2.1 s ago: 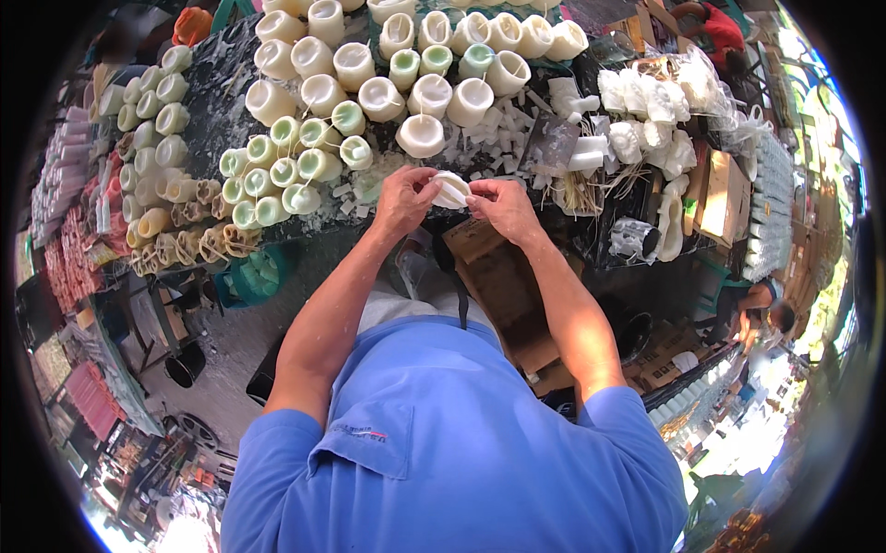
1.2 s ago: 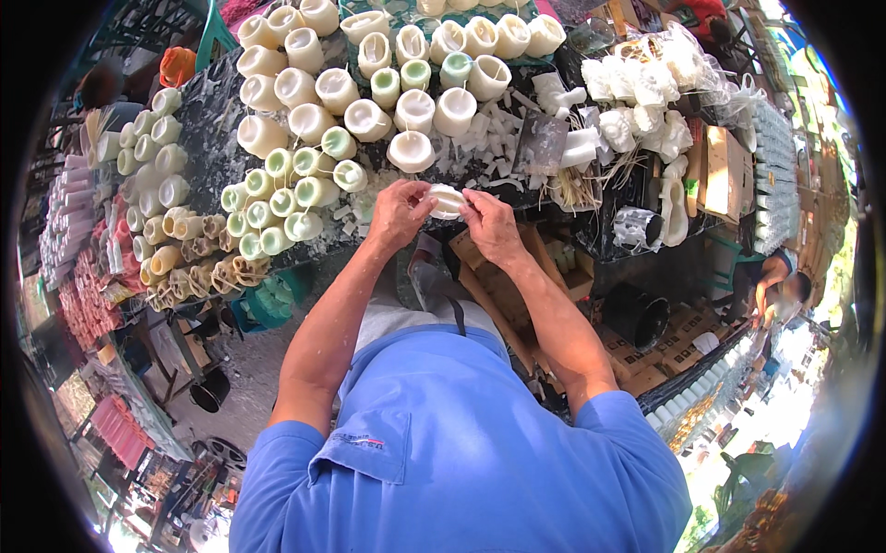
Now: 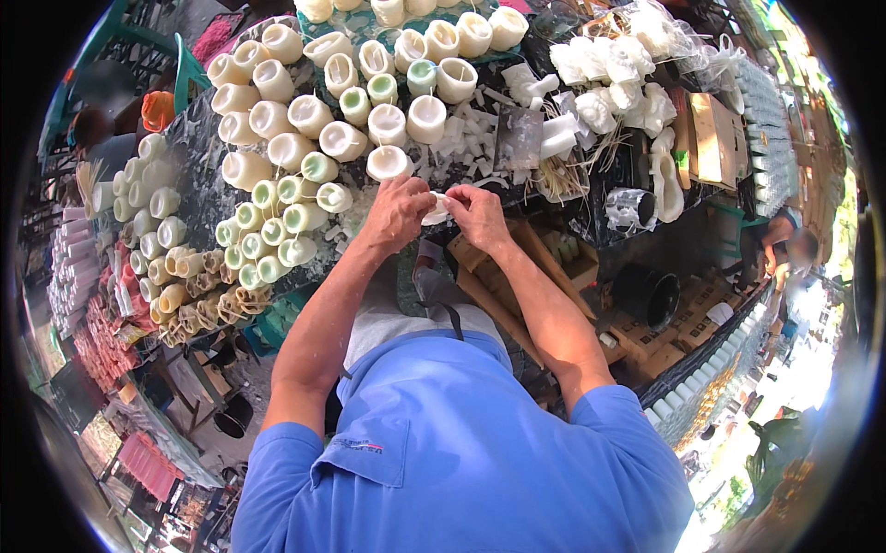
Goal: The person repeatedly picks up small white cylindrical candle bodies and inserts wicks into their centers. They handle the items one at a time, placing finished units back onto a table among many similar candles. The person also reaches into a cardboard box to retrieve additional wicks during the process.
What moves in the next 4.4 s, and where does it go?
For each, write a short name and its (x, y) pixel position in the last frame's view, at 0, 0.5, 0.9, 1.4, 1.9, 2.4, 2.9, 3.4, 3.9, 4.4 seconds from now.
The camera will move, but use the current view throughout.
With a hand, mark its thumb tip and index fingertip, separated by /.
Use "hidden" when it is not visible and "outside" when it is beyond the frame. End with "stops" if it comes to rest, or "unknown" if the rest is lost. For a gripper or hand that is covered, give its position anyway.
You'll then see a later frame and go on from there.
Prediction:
left hand: (425, 211)/(430, 204) (405, 229)/(404, 206) (422, 223)/(419, 197) (423, 211)/(430, 199) (421, 214)/(426, 195) (414, 212)/(416, 186) (426, 224)/(425, 232) (457, 258)/(450, 242) (461, 231)/(463, 227) (402, 223)/(395, 209)
right hand: (445, 202)/(447, 196) (439, 227)/(443, 196) (427, 213)/(429, 208) (432, 198)/(437, 193) (432, 195)/(438, 195) (457, 202)/(460, 197) (490, 198)/(487, 191) (480, 233)/(481, 227) (487, 208)/(475, 218) (450, 223)/(448, 214)

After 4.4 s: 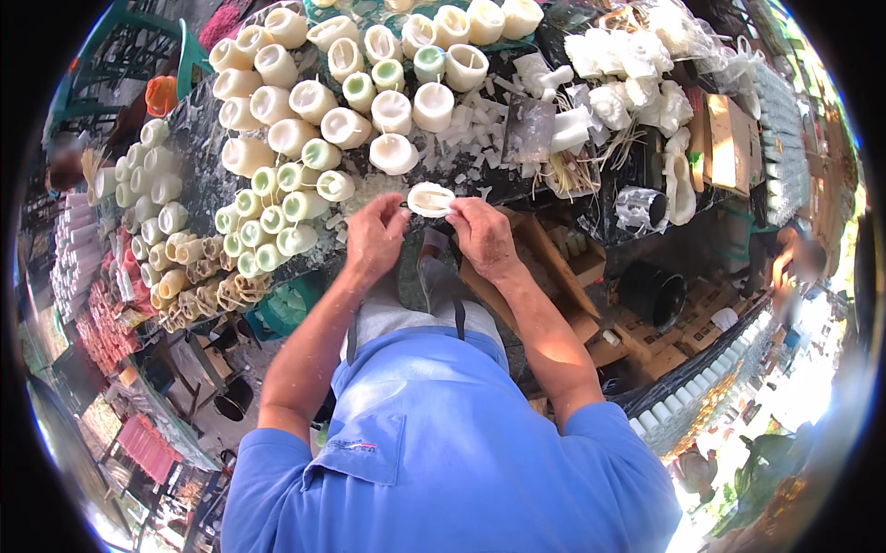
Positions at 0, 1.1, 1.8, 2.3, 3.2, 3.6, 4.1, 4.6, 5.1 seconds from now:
left hand: (405, 213)/(398, 199) (435, 193)/(435, 190) (434, 191)/(434, 188) (416, 225)/(411, 194) (428, 214)/(423, 181) (430, 214)/(421, 178) (425, 215)/(418, 181) (427, 221)/(418, 187) (426, 201)/(416, 189)
right hand: (454, 215)/(452, 206) (442, 222)/(439, 211) (437, 217)/(436, 210) (439, 220)/(430, 206) (434, 217)/(438, 182) (438, 215)/(443, 180) (446, 213)/(447, 191) (452, 191)/(454, 180) (449, 187)/(450, 178)

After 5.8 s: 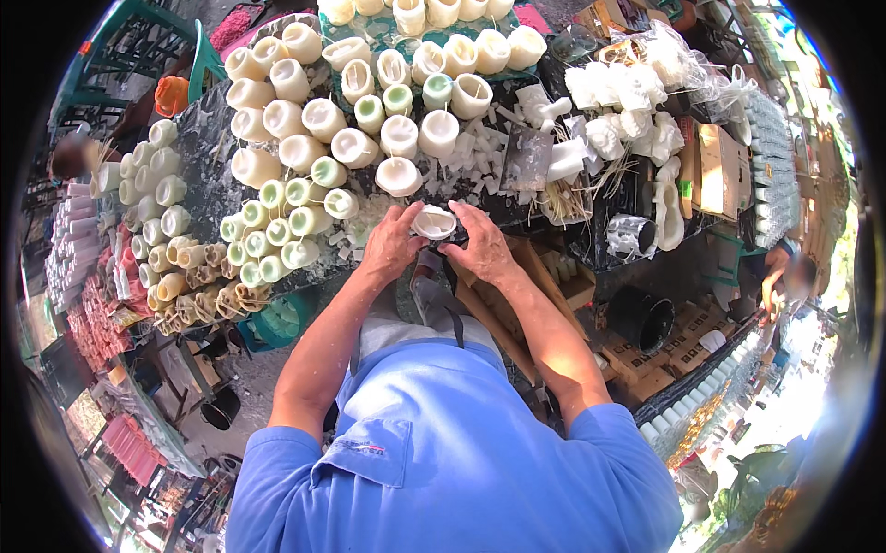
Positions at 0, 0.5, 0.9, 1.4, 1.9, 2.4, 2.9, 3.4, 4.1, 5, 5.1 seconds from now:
oval white wax candle shell: (433, 223) (426, 222) (436, 238) (394, 101) (384, 28) (390, 47) stops
oval white wax candle shell: (410, 15) (410, 15) (410, 15) (410, 15) (410, 15) (410, 15) (420, 21) outside (438, 247) (441, 226) (441, 225)
left hand: (420, 243)/(420, 204) (420, 240)/(417, 205) (427, 255)/(417, 209) (381, 147)/(370, 108) (324, 158)/(324, 139) (320, 145)/(322, 130) (319, 165)/(318, 146) (312, 167)/(309, 140) (438, 266)/(433, 231) (436, 235)/(438, 215) (436, 237)/(437, 218)
right hand: (444, 247)/(452, 203) (423, 237)/(430, 201) (431, 259)/(446, 213) (410, 125)/(419, 70) (398, 39)/(402, 13) (401, 59)/(400, 38) (430, 21)/(435, 16) outside (457, 254)/(453, 230) (568, 178)/(572, 156) (568, 180)/(572, 158)

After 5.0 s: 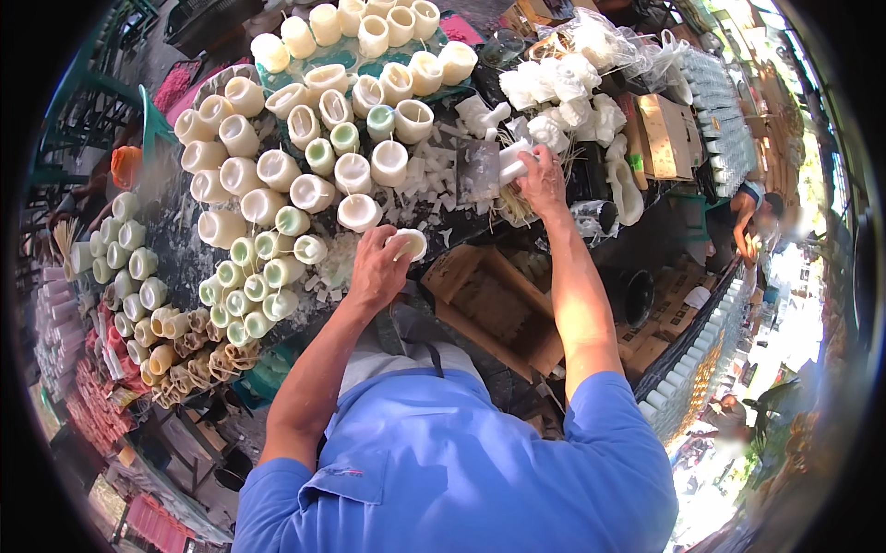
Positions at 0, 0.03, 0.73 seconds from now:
right hand: (520, 175)/(520, 152) (521, 177)/(520, 154) (412, 194)/(414, 148)

